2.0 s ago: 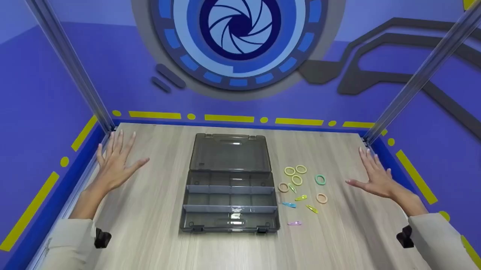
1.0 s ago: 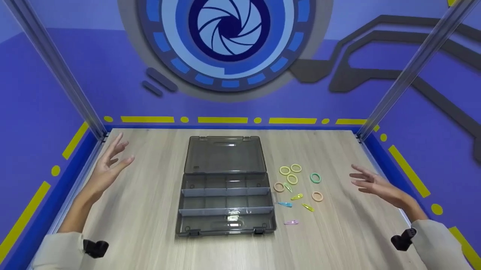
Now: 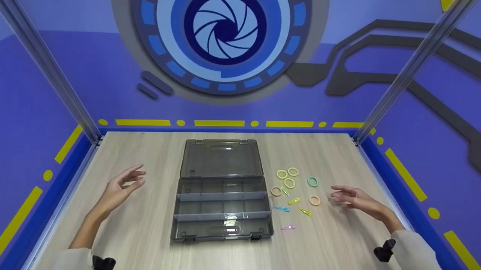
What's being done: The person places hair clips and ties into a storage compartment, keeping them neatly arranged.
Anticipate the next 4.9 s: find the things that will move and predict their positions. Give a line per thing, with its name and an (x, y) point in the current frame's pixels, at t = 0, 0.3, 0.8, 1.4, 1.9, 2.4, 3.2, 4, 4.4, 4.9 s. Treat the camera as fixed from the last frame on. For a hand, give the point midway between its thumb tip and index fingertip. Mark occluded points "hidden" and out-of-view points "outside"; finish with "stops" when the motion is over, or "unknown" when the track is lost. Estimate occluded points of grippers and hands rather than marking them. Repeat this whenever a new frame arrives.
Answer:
peach hair tie: (315, 200) (315, 200) (315, 200) (315, 200) (315, 201) (316, 203) (318, 199) (305, 195) (296, 197) (287, 198)
left hand: (147, 176) (160, 183) (174, 195) (182, 203) stops
right hand: (337, 195) (333, 198) (328, 202) (319, 202) (319, 201) (321, 203) (323, 199) (311, 195) (302, 198) (294, 199)

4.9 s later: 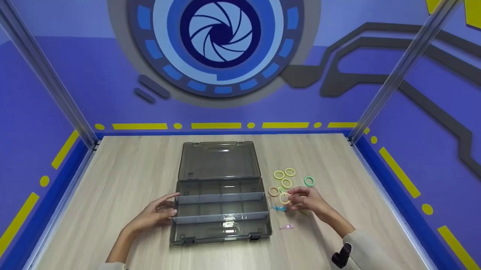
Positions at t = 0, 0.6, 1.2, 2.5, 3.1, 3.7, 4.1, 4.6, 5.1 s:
peach hair tie: (285, 198) (273, 199) (263, 206) (233, 203) (222, 203) (208, 204) (200, 207) (193, 210) (188, 213)
right hand: (292, 198) (281, 200) (269, 207) (239, 204) (228, 204) (215, 205) (207, 207) (201, 210) (197, 210)

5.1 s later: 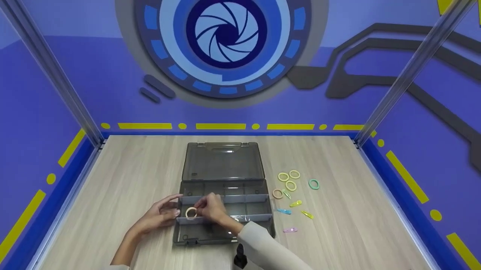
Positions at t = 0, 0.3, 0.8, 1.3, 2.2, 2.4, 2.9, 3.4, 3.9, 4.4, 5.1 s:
right hand: (200, 211) (200, 212) (199, 212) (209, 201) (246, 186) (257, 184) (285, 180) (308, 186) (322, 188) (321, 187) (321, 191)

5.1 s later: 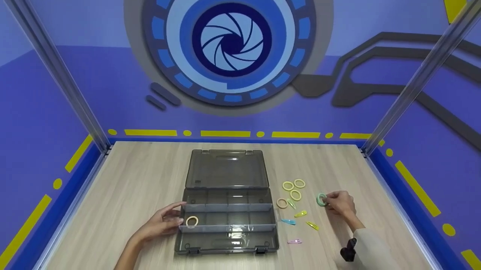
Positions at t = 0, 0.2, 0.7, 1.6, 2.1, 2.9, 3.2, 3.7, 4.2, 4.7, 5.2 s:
green hair tie: (322, 200) (323, 200) (321, 198) (294, 204) (269, 204) (246, 206) (239, 207) (229, 208) (219, 216) (211, 220) (207, 223)
right hand: (326, 201) (327, 201) (326, 198) (299, 202) (275, 203) (252, 206) (246, 207) (236, 208) (227, 216) (219, 219) (213, 221)

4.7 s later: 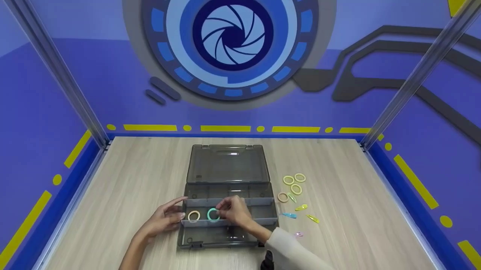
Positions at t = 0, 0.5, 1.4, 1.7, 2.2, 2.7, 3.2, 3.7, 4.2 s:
right hand: (221, 214) (215, 215) (217, 213) (217, 215) (223, 209) (263, 195) (298, 191) (308, 191) (302, 190)

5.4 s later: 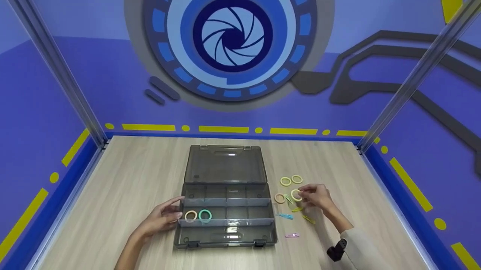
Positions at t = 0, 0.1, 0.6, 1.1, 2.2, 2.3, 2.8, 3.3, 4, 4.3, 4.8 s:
yellow hair tie: (297, 195) (296, 195) (281, 194) (257, 198) (231, 209) (228, 209) (222, 215) stops
right hand: (301, 195) (300, 194) (286, 194) (264, 198) (237, 208) (235, 208) (229, 214) (229, 214) (236, 209) (256, 197) (294, 182)

